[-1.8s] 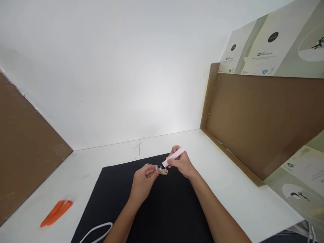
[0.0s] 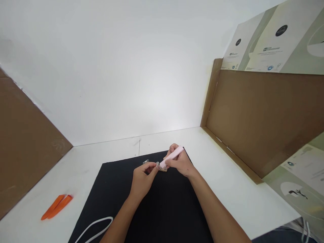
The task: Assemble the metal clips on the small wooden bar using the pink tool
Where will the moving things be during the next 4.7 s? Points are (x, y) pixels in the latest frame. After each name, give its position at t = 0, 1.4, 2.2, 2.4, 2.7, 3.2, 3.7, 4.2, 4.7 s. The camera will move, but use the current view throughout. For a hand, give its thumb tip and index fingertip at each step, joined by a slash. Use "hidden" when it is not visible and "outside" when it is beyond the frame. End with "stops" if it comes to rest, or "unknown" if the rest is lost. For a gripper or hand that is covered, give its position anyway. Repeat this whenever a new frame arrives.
pink pen-shaped tool: (172, 157) (176, 151) (173, 155) (171, 159) (173, 155) (174, 153) (174, 154) (173, 157) (171, 158)
right hand: (166, 162)/(173, 153) (169, 154)/(177, 149) (167, 159)/(173, 152) (166, 164)/(172, 155) (166, 161)/(173, 153) (167, 157)/(175, 151) (167, 157)/(175, 151) (166, 162)/(173, 153) (166, 163)/(172, 155)

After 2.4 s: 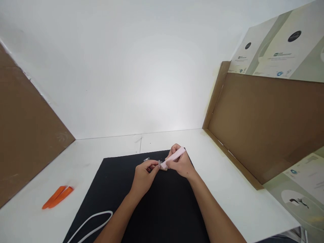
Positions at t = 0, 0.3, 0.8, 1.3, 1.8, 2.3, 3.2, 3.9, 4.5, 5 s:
pink pen-shaped tool: (173, 157) (174, 154) (176, 152) (176, 153) (175, 156) (173, 156) (177, 152) (175, 154) (174, 155) (177, 151)
right hand: (167, 162)/(174, 154) (168, 159)/(175, 152) (169, 156)/(177, 150) (169, 156)/(177, 150) (168, 160)/(175, 152) (168, 162)/(174, 153) (169, 156)/(177, 150) (168, 158)/(175, 151) (167, 159)/(174, 152) (169, 153)/(178, 148)

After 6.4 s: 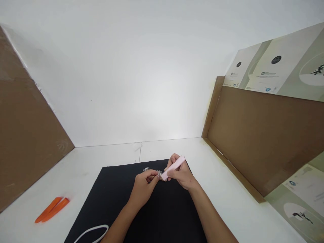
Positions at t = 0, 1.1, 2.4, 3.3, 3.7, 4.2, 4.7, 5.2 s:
pink pen-shaped tool: (173, 167) (172, 167) (177, 161) (176, 160) (175, 159) (175, 159) (178, 157) (177, 156)
metal clip with clear tip: (159, 173) (158, 174) (152, 170) stops
left hand: (160, 175)/(161, 176) (160, 173)/(163, 173) (151, 171)/(152, 171) (151, 178)/(152, 181) (159, 186)/(159, 177) (158, 183)/(159, 171) (157, 182)/(158, 173) (157, 183)/(157, 172)
right hand: (167, 172)/(174, 162) (166, 170)/(173, 163) (170, 163)/(177, 160) (170, 163)/(176, 158) (170, 162)/(176, 155) (170, 162)/(175, 156) (172, 158)/(180, 152) (171, 159)/(179, 152)

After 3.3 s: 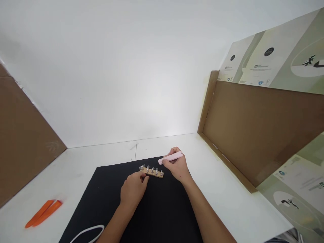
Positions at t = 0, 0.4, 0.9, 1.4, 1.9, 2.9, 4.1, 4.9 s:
left hand: (147, 176)/(148, 180) (155, 184)/(155, 175) (154, 181)/(155, 169) (153, 181)/(154, 172) (153, 181)/(153, 171) (156, 173)/(154, 171) (156, 169)/(156, 169) (156, 170)/(156, 171)
right hand: (165, 161)/(171, 156) (165, 159)/(171, 152) (165, 160)/(171, 154) (167, 156)/(175, 149) (167, 157)/(174, 149) (164, 160)/(171, 146) (162, 163)/(168, 152) (164, 160)/(171, 151)

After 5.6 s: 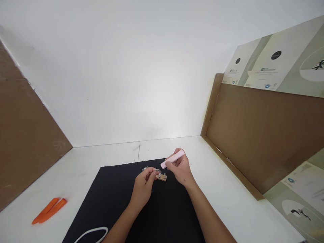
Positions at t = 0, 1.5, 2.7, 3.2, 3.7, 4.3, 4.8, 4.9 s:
left hand: (157, 170)/(159, 172) (158, 171)/(160, 174) (162, 175)/(162, 178) stops

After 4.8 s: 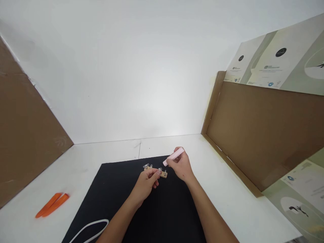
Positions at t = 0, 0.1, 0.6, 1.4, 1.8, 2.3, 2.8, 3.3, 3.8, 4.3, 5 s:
left hand: (162, 170)/(162, 177) (162, 170)/(162, 177) (161, 169)/(161, 177) (156, 172)/(157, 175) (154, 172)/(156, 175) (155, 171)/(155, 172) (157, 181)/(157, 175) (157, 180)/(156, 172) (157, 177)/(155, 169) (159, 172)/(159, 173) (160, 173)/(160, 179)

